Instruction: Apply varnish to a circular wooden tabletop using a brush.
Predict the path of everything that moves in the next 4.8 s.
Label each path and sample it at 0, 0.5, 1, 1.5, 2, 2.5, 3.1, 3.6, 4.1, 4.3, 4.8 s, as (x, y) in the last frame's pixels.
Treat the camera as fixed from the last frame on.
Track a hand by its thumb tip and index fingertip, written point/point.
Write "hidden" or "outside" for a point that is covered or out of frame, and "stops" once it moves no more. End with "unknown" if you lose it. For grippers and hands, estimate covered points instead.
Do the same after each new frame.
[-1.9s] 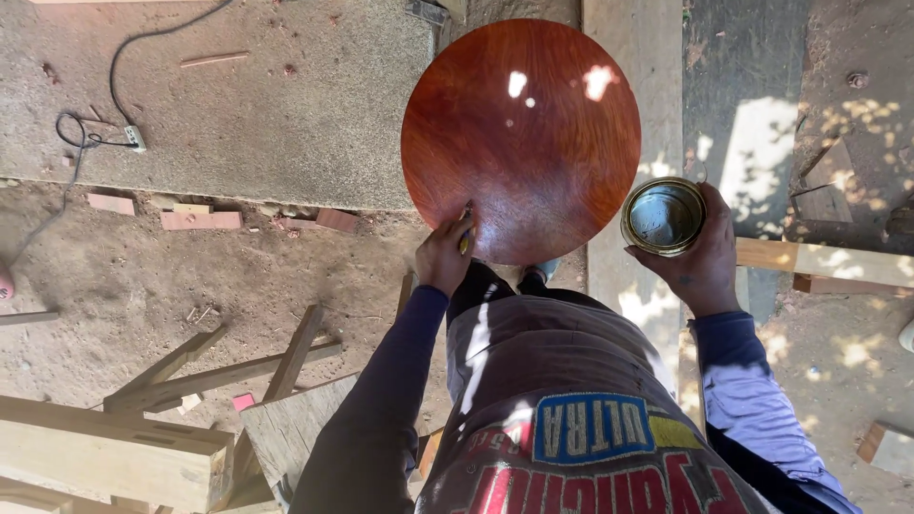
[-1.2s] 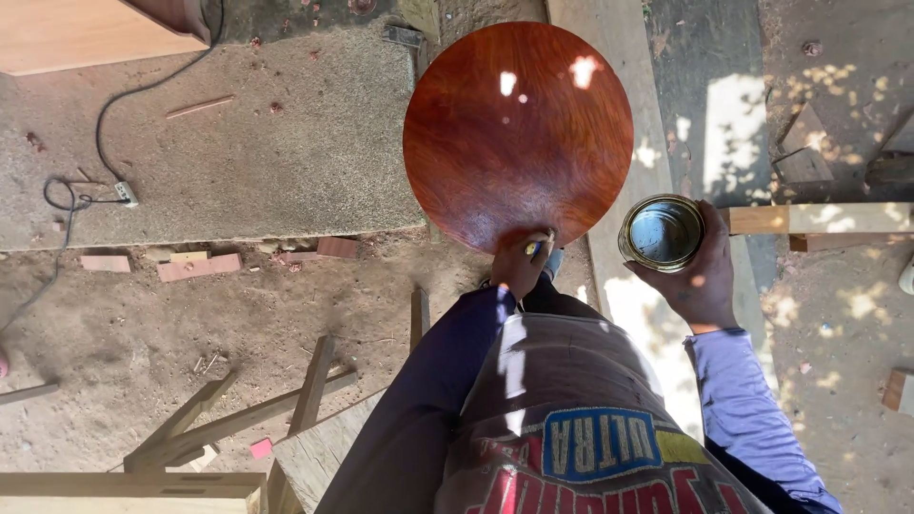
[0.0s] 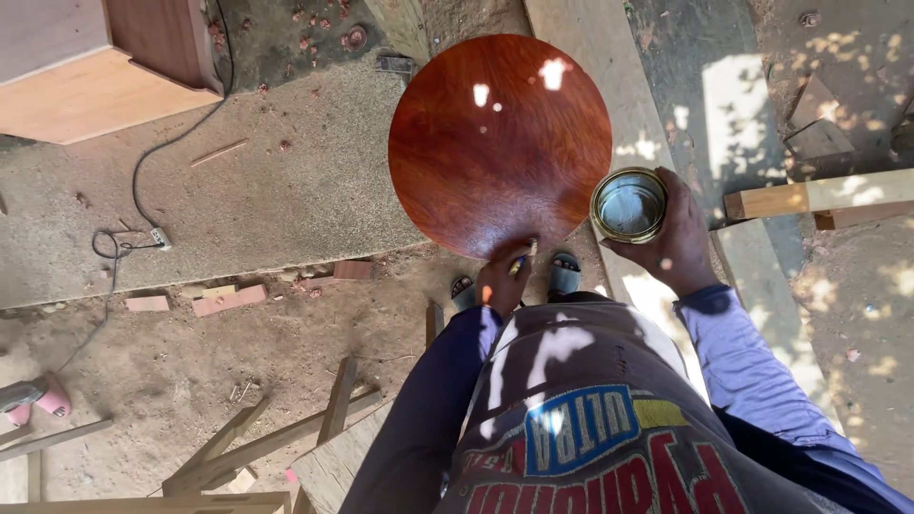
paintbrush with blue and yellow handle: (524, 256) (459, 247) (518, 262) (434, 218) (496, 236) (419, 188) (442, 235) (414, 222) (407, 272) (431, 273) (480, 270)
open metal varnish can: (630, 206) (632, 208) (635, 210) (633, 209) (629, 212) (624, 233) (592, 241) (537, 236) (504, 221) (500, 219) (496, 227)
left hand: (525, 257)/(521, 244) (468, 251)/(467, 238) (520, 268)/(520, 254) (442, 219)/(439, 213) (503, 244)/(503, 234) (429, 190)/(427, 185) (448, 236)/(451, 232) (417, 225)/(418, 208) (416, 289)/(406, 266) (435, 297)/(428, 271) (473, 291)/(484, 263)
right hand: (607, 244)/(663, 170) (611, 251)/(665, 175) (612, 250)/(665, 176) (611, 252)/(663, 174) (603, 252)/(662, 184) (594, 265)/(662, 207) (562, 272)/(631, 216) (515, 269)/(574, 206) (495, 263)/(537, 184) (490, 264)/(538, 183) (500, 268)/(521, 194)

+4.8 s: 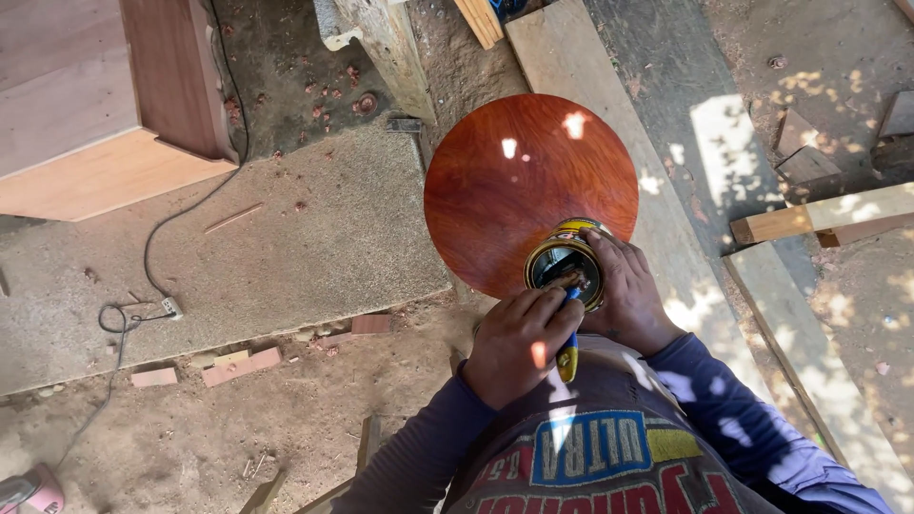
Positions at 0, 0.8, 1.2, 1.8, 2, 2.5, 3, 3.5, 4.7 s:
paintbrush with blue and yellow handle: (571, 307) (567, 296) (567, 297) (568, 296) (568, 295) (576, 290) (591, 286) (632, 295) (454, 248)
open metal varnish can: (566, 268) (566, 272) (565, 272) (566, 272) (566, 271) (573, 267) (587, 265) (625, 259) (637, 283)
left hand: (565, 329)/(576, 300) (567, 315)/(571, 275) (566, 307)/(571, 273) (564, 303)/(570, 273) (565, 302)/(570, 272) (575, 297)/(578, 269) (592, 294)/(594, 266) (644, 305)/(638, 288) (462, 248)/(460, 243)
right hand: (568, 309)/(594, 234) (563, 325)/(585, 243) (565, 327)/(584, 244) (563, 325)/(584, 243) (564, 324)/(584, 242) (569, 321)/(589, 237) (591, 316)/(602, 233) (627, 295)/(640, 222) (611, 316)/(672, 256)

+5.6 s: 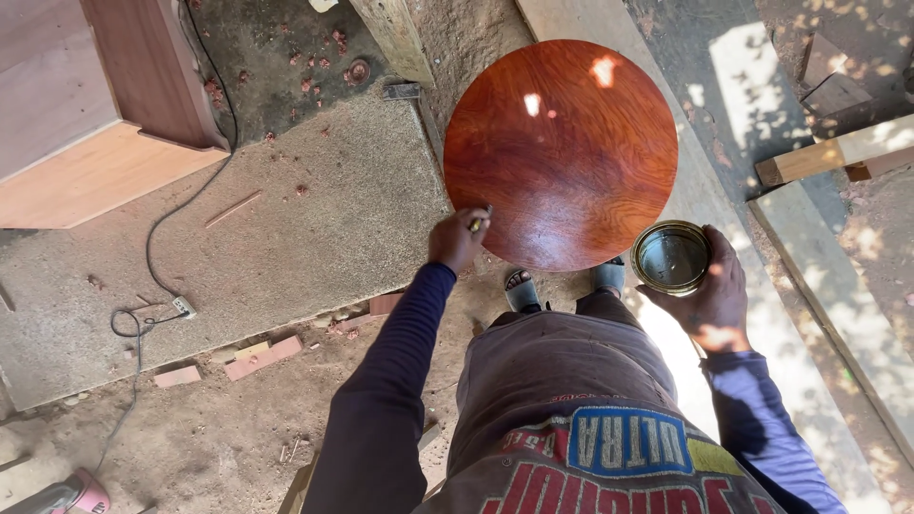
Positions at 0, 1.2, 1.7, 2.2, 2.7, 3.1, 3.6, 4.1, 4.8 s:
paintbrush with blue and yellow handle: (480, 221) (479, 209) (540, 272) (488, 241) (546, 268) (488, 210) (572, 273) (479, 196) (550, 246)
left hand: (487, 221)/(485, 219) (484, 216)/(482, 207) (545, 278)/(544, 270) (490, 250)/(490, 236) (549, 273)/(548, 270) (492, 219)/(488, 207) (574, 278)/(573, 269) (483, 203)/(481, 193) (553, 253)/(553, 251)

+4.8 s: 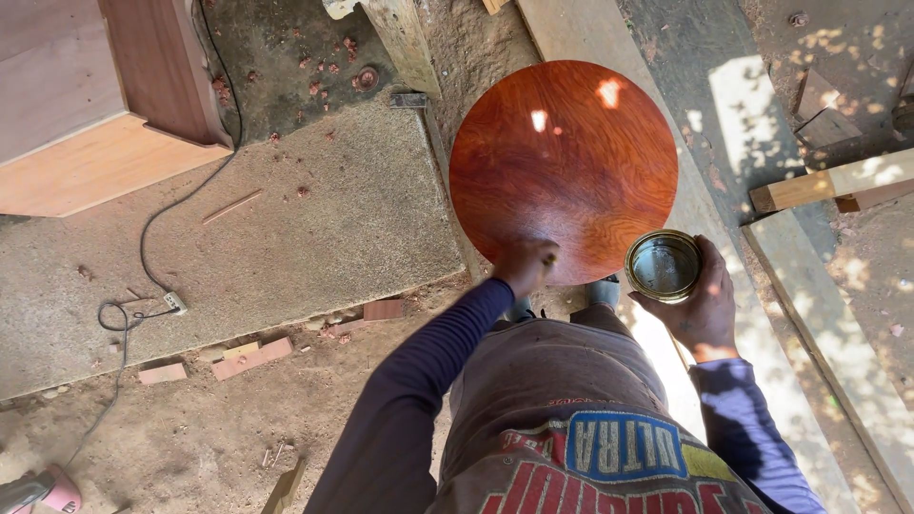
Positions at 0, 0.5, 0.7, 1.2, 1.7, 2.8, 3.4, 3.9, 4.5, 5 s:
paintbrush with blue and yellow handle: (550, 254) (481, 207) (516, 255) (476, 233) (494, 221) (508, 250) (511, 260) (490, 244) (542, 296) (559, 298)
open metal varnish can: (664, 267) (664, 271) (662, 268) (642, 266) (586, 269) (574, 267) (579, 271) (570, 268) (574, 265) (567, 280)
left hand: (553, 261)/(552, 259) (481, 215)/(483, 202) (516, 268)/(520, 251) (485, 235)/(484, 236) (497, 219)/(496, 212) (530, 248)/(537, 236) (529, 258)/(530, 242) (523, 235)/(510, 238) (546, 311)/(543, 289) (567, 307)/(569, 281)
right hand: (636, 297)/(703, 240) (636, 302)/(702, 244) (634, 298)/(700, 242) (617, 299)/(674, 236) (571, 313)/(613, 232) (574, 318)/(604, 224) (573, 325)/(611, 222) (573, 321)/(594, 219) (575, 317)/(602, 218) (568, 327)/(587, 235)

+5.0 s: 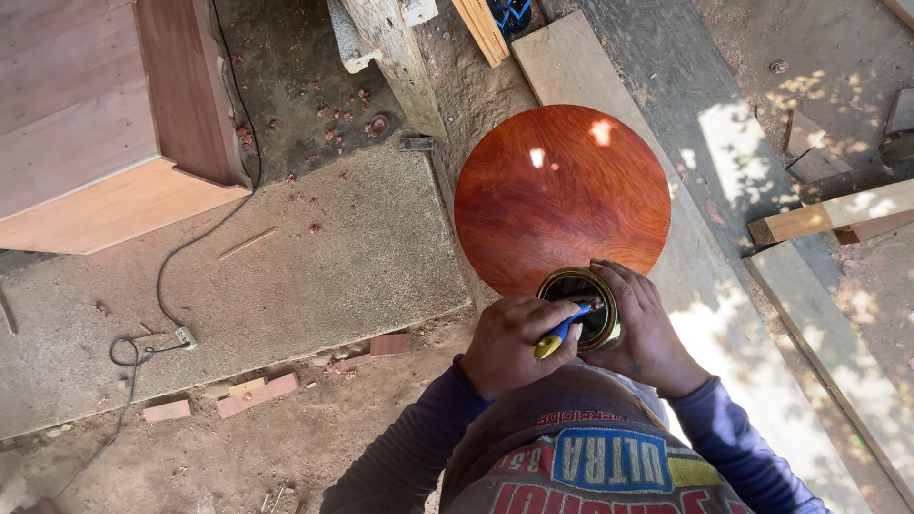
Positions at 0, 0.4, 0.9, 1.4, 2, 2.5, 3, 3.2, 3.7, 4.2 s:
paintbrush with blue and yellow handle: (570, 323) (568, 324) (566, 322) (564, 321) (563, 322) (564, 322) (560, 325) (547, 313) (567, 314) (565, 315)
left hand: (578, 331)/(580, 306) (580, 332)/(581, 308) (580, 329)/(577, 303) (578, 327)/(575, 301) (577, 326)/(575, 299) (577, 327)/(575, 300) (571, 332)/(569, 309) (558, 323)/(556, 305) (581, 316)/(578, 296) (579, 316)/(575, 298)

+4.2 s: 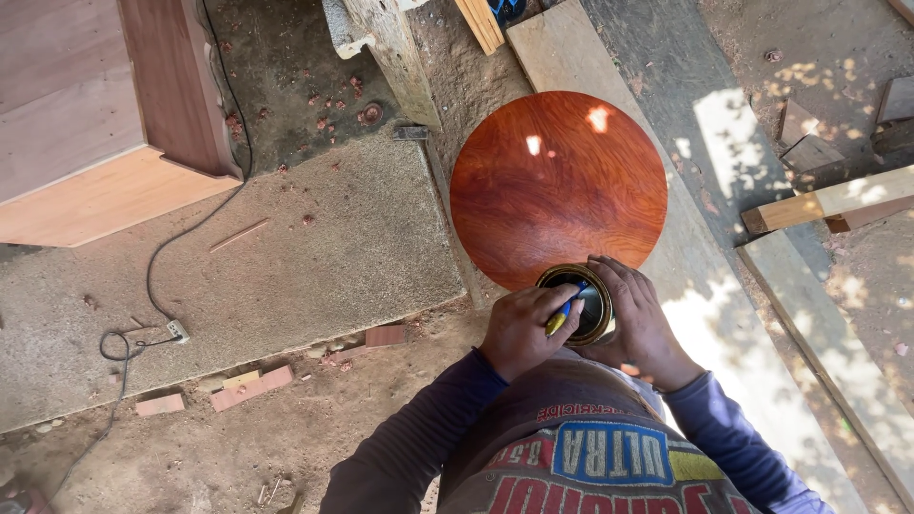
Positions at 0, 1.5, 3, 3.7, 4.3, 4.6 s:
paintbrush with blue and yellow handle: (566, 306) (469, 248) (460, 192) (512, 280) (480, 201) (525, 253)
open metal varnish can: (576, 303) (636, 286) (639, 291) (633, 286) (643, 289) (650, 287)
left hand: (580, 306)/(576, 288) (479, 235)/(471, 238) (466, 193)/(461, 197) (519, 281)/(515, 278) (484, 207)/(479, 204) (527, 264)/(527, 255)
right hand: (575, 349)/(594, 262) (617, 322)/(664, 252) (620, 331)/(667, 258) (615, 327)/(662, 253) (623, 329)/(670, 257) (628, 325)/(680, 255)

